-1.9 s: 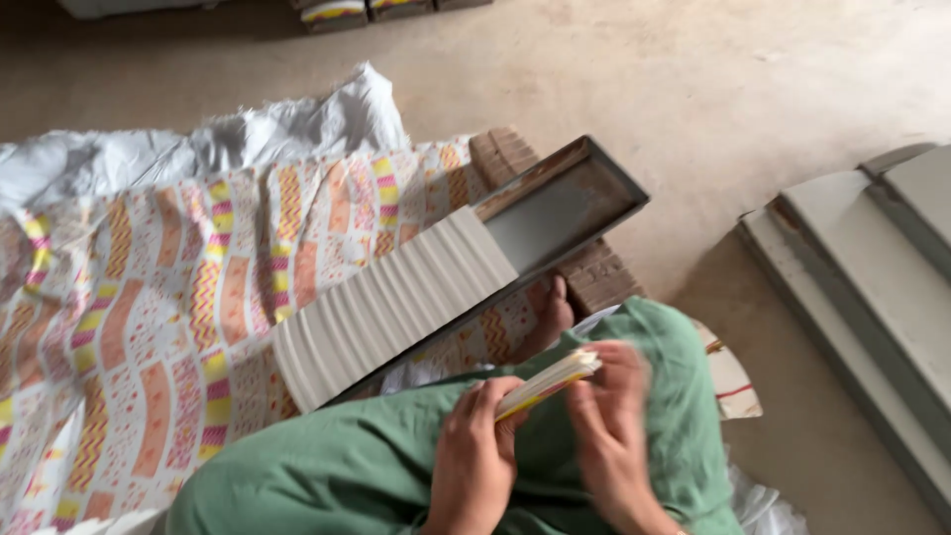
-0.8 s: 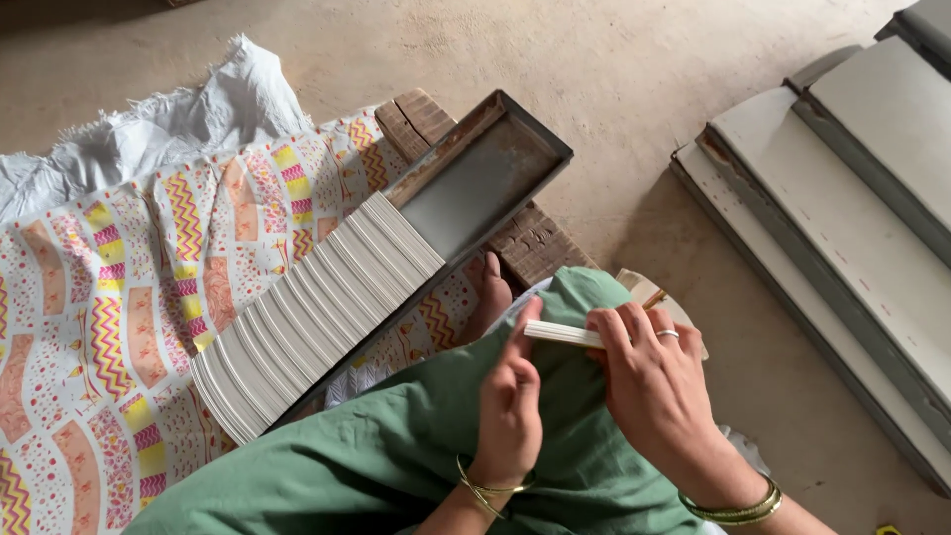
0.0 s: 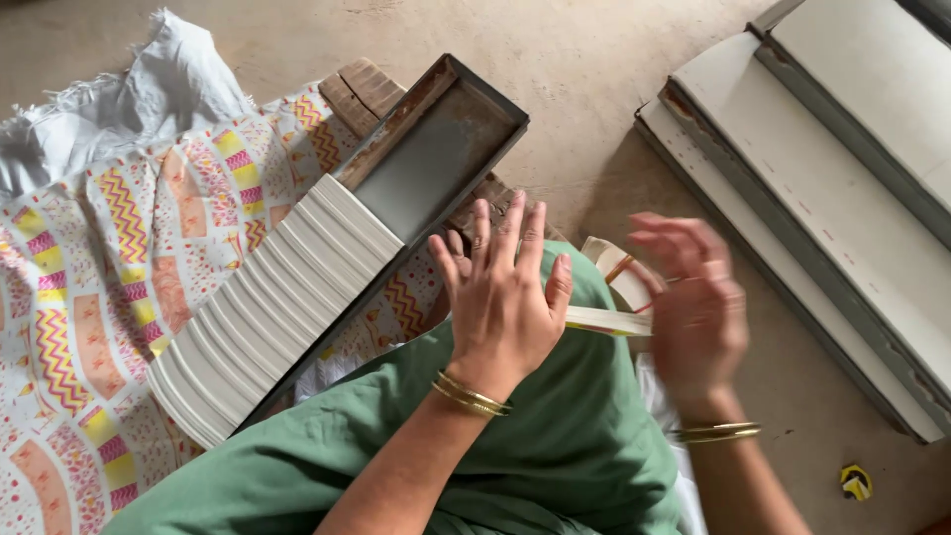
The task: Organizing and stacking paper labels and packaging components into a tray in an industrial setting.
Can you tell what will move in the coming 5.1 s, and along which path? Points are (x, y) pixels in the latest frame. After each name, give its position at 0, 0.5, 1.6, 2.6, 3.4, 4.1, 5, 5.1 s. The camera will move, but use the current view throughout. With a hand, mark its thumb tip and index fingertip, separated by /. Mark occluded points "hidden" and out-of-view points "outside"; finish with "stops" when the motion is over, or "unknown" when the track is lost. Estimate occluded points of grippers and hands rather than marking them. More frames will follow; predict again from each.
thin stack of yellow and pink paper labels: (588, 320) (585, 316) (544, 313) (411, 273) (365, 205) (358, 201) stops
left hand: (565, 257)/(536, 202) (564, 259)/(549, 209) (544, 337)/(509, 257) (363, 257)/(353, 221) (343, 249)/(314, 223) (389, 231)/(337, 189) (385, 236)/(351, 189) (385, 237)/(345, 189)
right hand: (699, 270)/(655, 227) (639, 307)/(620, 240) (607, 337)/(576, 296) (431, 266)/(420, 249) (355, 173)/(363, 180) (361, 178)/(355, 181) (365, 188)/(363, 181) (368, 190)/(362, 183)

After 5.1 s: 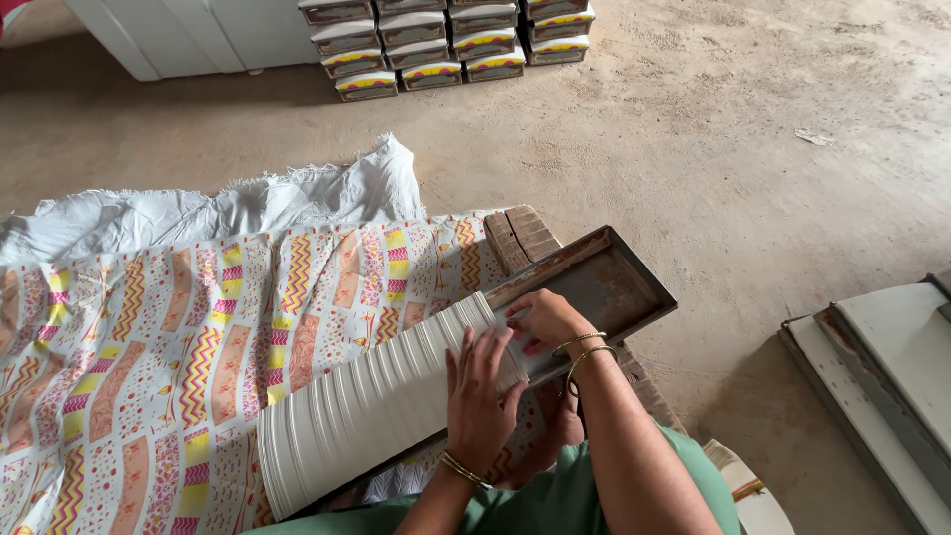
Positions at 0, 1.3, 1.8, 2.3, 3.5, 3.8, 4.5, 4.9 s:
left hand: (527, 383)/(509, 331) (536, 388)/(529, 334) (509, 354)/(472, 304) (504, 350)/(477, 300) (497, 328)/(469, 284) (331, 413)/(306, 383) (230, 501)/(216, 496) outside
right hand: (514, 326)/(508, 317) (518, 343)/(497, 314) (513, 342)/(492, 303) (510, 340)/(492, 298) (513, 332)/(490, 295) (520, 293)/(518, 271) outside/(642, 494) (717, 471)/(722, 476)

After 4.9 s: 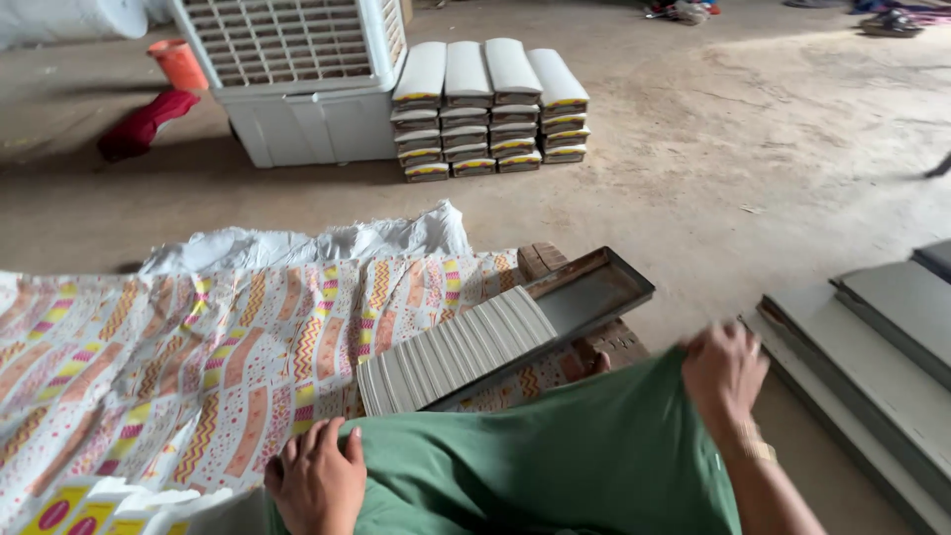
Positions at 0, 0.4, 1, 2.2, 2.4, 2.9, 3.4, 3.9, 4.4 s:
left hand: (350, 430)/(333, 423) (316, 453)/(300, 447) (335, 436)/(325, 436) outside outside outside outside outside outside
right hand: (687, 346)/(690, 350) (533, 420)/(532, 416) (510, 441)/(514, 440) outside/(149, 527) outside/(104, 525) (43, 478)/(96, 502) (72, 494)/(114, 481) outside/(74, 494) outside/(23, 519)

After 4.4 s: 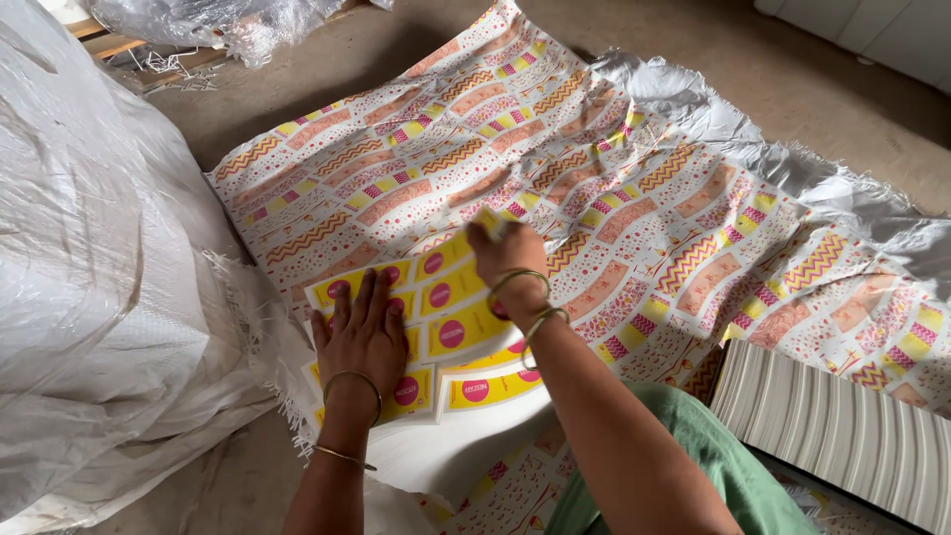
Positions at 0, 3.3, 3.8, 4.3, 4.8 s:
thick stack of yellow and pink paper labels: (458, 288) outside outside outside outside
left hand: (396, 306)/(383, 270) (734, 459)/(733, 437) (870, 513)/(840, 509) outside/(903, 510) (813, 416)/(810, 406)
right hand: (465, 226)/(481, 245) outside outside/(905, 518) outside outside

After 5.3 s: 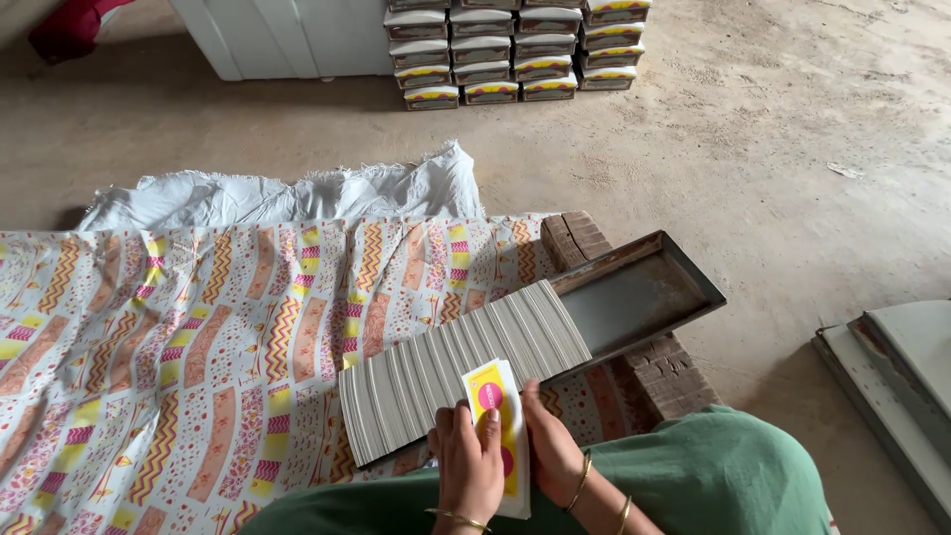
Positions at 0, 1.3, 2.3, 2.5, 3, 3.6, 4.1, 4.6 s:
thick stack of yellow and pink paper labels: (499, 434) (812, 524) (824, 528) outside (800, 517) (782, 510) (782, 507) (804, 517)
left hand: (494, 412)/(478, 412) (703, 511)/(694, 447) (809, 462)/(772, 424) (817, 472)/(785, 418) (777, 463)/(775, 423) (630, 404)/(653, 375) (676, 476)/(694, 434) (822, 468)/(793, 430)
right hand: (528, 387)/(492, 409) outside/(807, 481) outside/(882, 452) outside/(875, 463) (761, 530)/(802, 457) (759, 530)/(816, 497) outside/(793, 477) outside/(818, 489)

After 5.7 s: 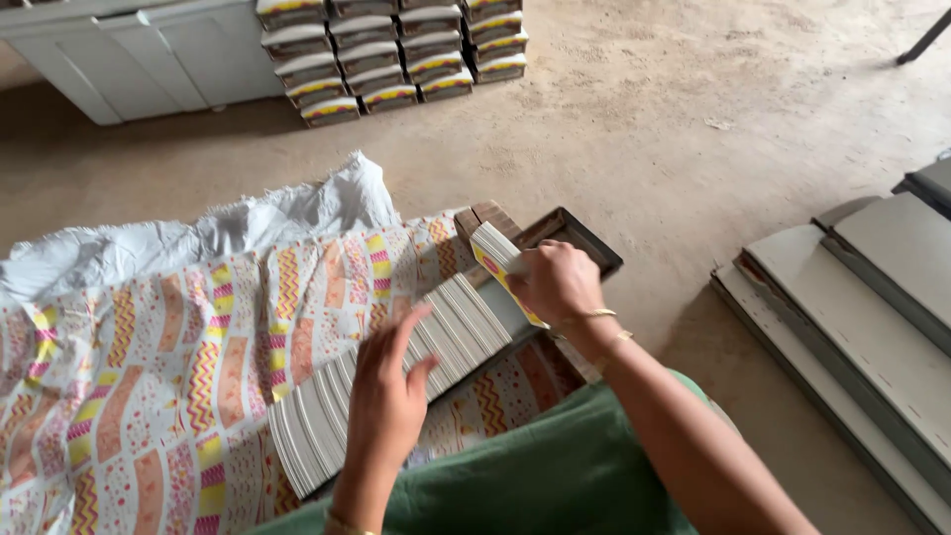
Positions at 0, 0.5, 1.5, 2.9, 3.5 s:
thick stack of yellow and pink paper labels: (510, 273) (495, 289) stops
left hand: (438, 361)/(425, 309) (413, 385)/(401, 353) (522, 324)/(494, 286) (535, 311)/(502, 261) (497, 336)/(462, 293)
right hand: (510, 282)/(526, 271) (494, 294)/(503, 290) (515, 272)/(512, 275) (510, 282)/(501, 270) (506, 296)/(500, 278)

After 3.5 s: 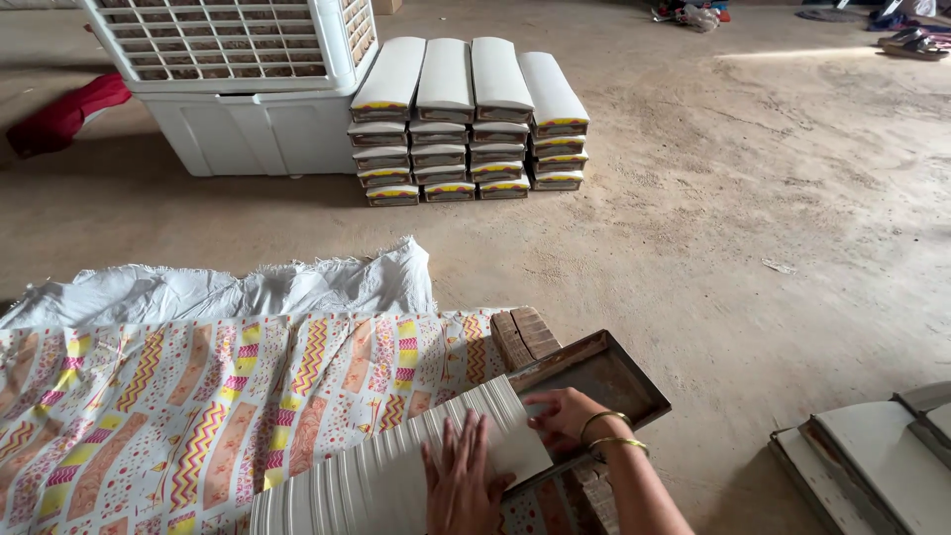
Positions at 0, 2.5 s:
left hand: (513, 475)/(481, 415) outside

